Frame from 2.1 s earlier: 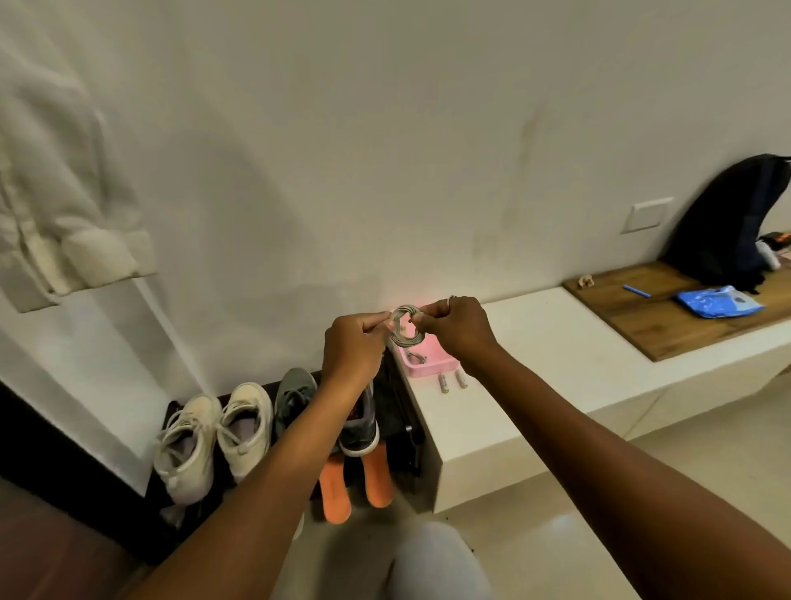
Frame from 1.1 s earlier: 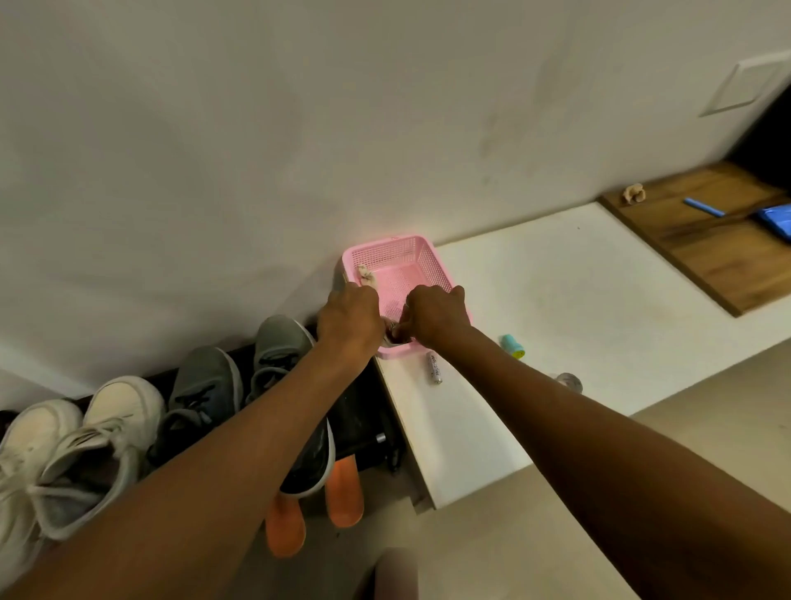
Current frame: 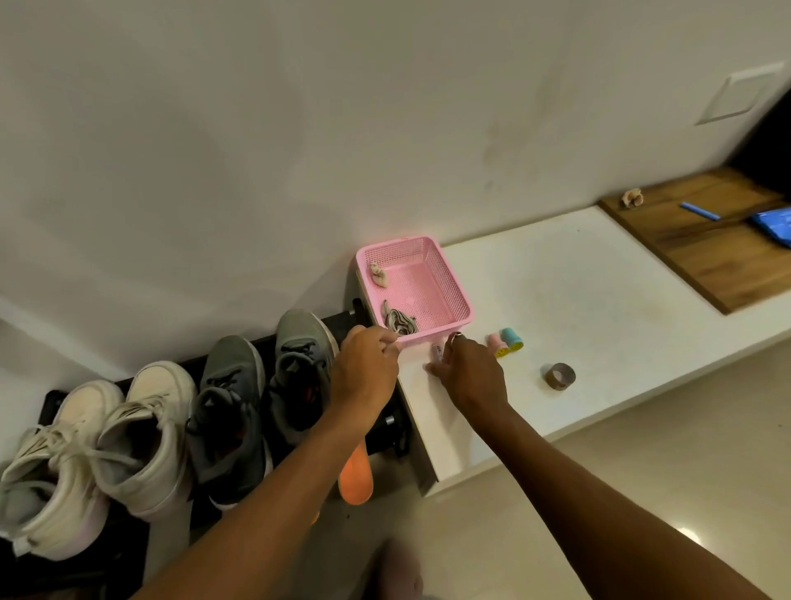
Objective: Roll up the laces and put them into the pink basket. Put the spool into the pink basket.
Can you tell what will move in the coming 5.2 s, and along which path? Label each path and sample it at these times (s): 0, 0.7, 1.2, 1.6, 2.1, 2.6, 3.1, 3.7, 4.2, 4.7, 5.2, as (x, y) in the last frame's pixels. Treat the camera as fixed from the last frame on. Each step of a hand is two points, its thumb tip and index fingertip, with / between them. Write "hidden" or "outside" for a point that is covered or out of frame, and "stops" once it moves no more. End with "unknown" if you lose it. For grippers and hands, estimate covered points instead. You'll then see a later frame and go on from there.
slim greyish thread spool: (436, 354) (421, 284) (380, 281) stops
slim greyish thread spool: (463, 349) (463, 349) (463, 349) (463, 349) (463, 349) (462, 348) (455, 342) (397, 279) (385, 293) stops
left hand: (394, 339)/(394, 335) (379, 330)/(375, 326) (378, 325)/(373, 319) (378, 323)/(371, 319) (382, 327)/(375, 323) (387, 331)/(379, 326) (384, 331)/(378, 325) (384, 327)/(379, 322) (384, 327)/(378, 323) (384, 327)/(378, 325) (383, 331)/(383, 329)
right hand: (429, 362)/(448, 360) (411, 292)/(415, 287) (374, 284)/(383, 283) (375, 287)/(382, 273) (459, 299)/(477, 310) (450, 355)/(467, 346) (459, 342)/(460, 348) (390, 285)/(398, 286) (378, 296)/(389, 292) (379, 301)/(393, 294) (471, 285)/(481, 300)

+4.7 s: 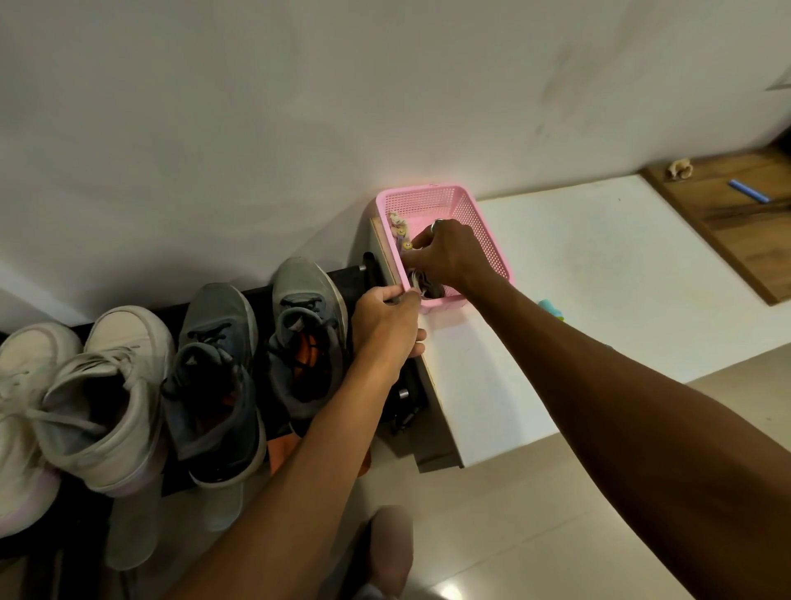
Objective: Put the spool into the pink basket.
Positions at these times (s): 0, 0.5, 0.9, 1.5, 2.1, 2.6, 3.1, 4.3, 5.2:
pink thread spool: hidden (535, 317) hidden hidden (482, 212) (457, 218) (437, 223) stops
teal thread spool: (550, 309) (550, 309) (550, 309) (550, 309) (550, 309) (550, 309) (550, 309) (543, 247) (441, 241)
left hand: (411, 286)/(401, 283) (411, 290)/(408, 288) (413, 293)/(409, 292) (413, 298)/(408, 291) (412, 293)/(412, 290) (411, 283)/(413, 292) (412, 287)/(417, 293) (411, 305)/(400, 295) (393, 286)/(392, 285)
right hand: (402, 255)/(416, 249) (522, 243)/(531, 263) (529, 310)/(534, 298) (528, 313)/(530, 304) (476, 217)/(477, 216) (438, 221)/(440, 216) (521, 221)/(519, 215) (538, 254)/(535, 251) (445, 238)/(452, 220)

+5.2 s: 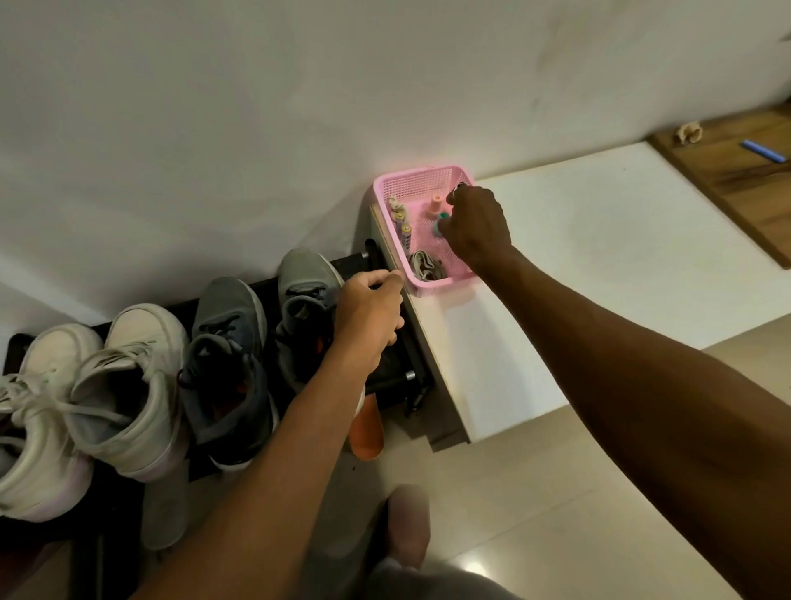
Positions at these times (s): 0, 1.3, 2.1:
left hand: (393, 271)/(393, 270) (418, 289)/(414, 284) (392, 277)/(385, 272)
right hand: (444, 221)/(452, 202) (573, 295)/(573, 282) (455, 245)/(458, 228)

